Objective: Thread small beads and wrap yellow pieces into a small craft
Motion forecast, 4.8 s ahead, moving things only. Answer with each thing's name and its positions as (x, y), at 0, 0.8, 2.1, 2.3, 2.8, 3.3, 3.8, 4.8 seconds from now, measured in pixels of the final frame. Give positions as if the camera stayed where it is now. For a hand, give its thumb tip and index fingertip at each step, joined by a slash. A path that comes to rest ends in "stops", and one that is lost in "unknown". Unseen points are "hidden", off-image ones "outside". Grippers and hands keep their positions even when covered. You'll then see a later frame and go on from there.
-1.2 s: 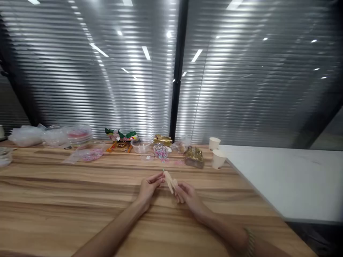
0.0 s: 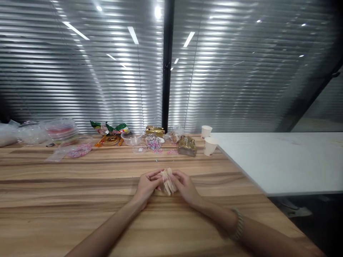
bundle of beige craft sticks: (168, 181) (163, 176) (167, 176) (167, 176) (166, 179) (168, 176) (173, 173) (166, 179)
left hand: (167, 179)/(165, 169) (164, 180)/(162, 166) (165, 177)/(153, 157) (166, 177)/(153, 158) (167, 178)/(153, 158) (167, 179)/(157, 158) (170, 185)/(171, 170) (163, 174)/(158, 164)
right hand: (171, 175)/(165, 175) (167, 185)/(161, 173) (171, 178)/(163, 179) (169, 180)/(162, 182) (169, 183)/(161, 182) (172, 178)/(166, 179) (175, 173)/(172, 179) (171, 183)/(167, 185)

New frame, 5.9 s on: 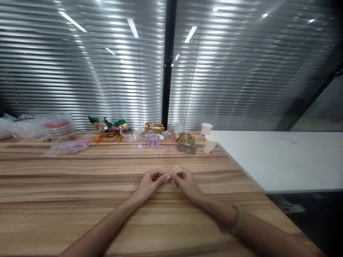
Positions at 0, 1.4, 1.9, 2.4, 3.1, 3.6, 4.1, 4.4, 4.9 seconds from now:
bundle of beige craft sticks: (175, 171) (179, 167) (173, 173) (172, 175) (175, 173) (171, 168) (170, 170) (167, 175) (165, 180)
left hand: (168, 177)/(170, 180) (167, 183)/(167, 184) (164, 175)/(164, 179) (166, 178)/(167, 179) (169, 179)/(170, 183) (161, 169)/(163, 164) (164, 174)/(166, 170) (165, 177)/(167, 169) (167, 178)/(167, 178)
right hand: (171, 173)/(170, 177) (176, 167)/(176, 173) (170, 177)/(167, 173) (171, 179)/(167, 178) (169, 177)/(169, 179) (173, 170)/(166, 173) (171, 173)/(167, 179) (169, 177)/(164, 186) (168, 181)/(166, 188)

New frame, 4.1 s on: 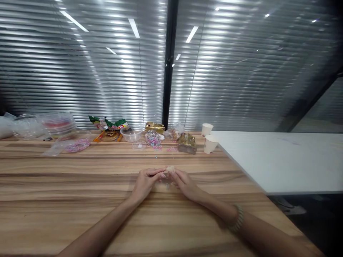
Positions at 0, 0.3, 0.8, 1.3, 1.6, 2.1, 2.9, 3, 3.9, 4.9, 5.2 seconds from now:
bundle of beige craft sticks: (170, 170) (168, 175) (166, 180) (166, 177) (166, 176) (167, 173) (169, 171) (169, 171) (164, 175) stops
left hand: (164, 174)/(167, 170) (166, 177)/(168, 169) (167, 178)/(167, 178) (168, 177)/(169, 173) (170, 181)/(170, 174) (168, 176)/(171, 179) (168, 181)/(172, 183) (168, 176)/(172, 181) (163, 170)/(163, 177) stops
right hand: (171, 173)/(167, 179) (170, 177)/(165, 186) (169, 181)/(167, 188) (168, 178)/(172, 189) (169, 178)/(172, 189) (169, 174)/(172, 185) (171, 171)/(172, 180) (171, 171)/(173, 180) (167, 178)/(167, 186) (167, 180)/(164, 187) (167, 181)/(165, 188)

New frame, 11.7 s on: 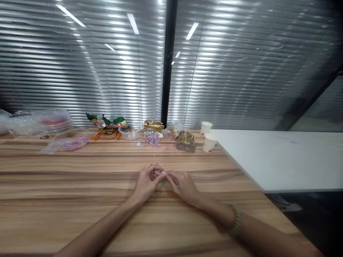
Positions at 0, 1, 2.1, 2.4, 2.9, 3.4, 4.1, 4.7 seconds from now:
left hand: (166, 173)/(165, 172) (163, 174)/(162, 165) (162, 172)/(162, 173) (162, 173)/(159, 175) (160, 172)/(157, 171) (160, 172)/(158, 171) (160, 176)/(159, 171) (163, 178)/(161, 174)
right hand: (168, 178)/(162, 177) (169, 172)/(170, 182) (166, 176)/(161, 177) (167, 170)/(166, 178) (167, 172)/(163, 169) (166, 174)/(161, 174) stops

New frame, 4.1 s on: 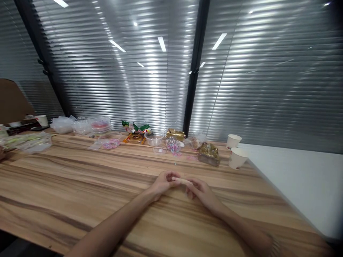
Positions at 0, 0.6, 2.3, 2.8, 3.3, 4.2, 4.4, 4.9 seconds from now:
bundle of yellow craft pieces: hidden hidden (296, 189) (293, 188) (214, 174) (198, 177) (200, 174) (197, 175)
right hand: (187, 183)/(182, 182) (187, 183)/(181, 182) (292, 187)/(312, 181) (302, 193)/(300, 198) (214, 178)/(211, 183) (189, 179)/(188, 179) (193, 174)/(193, 176) (190, 179)/(187, 172)

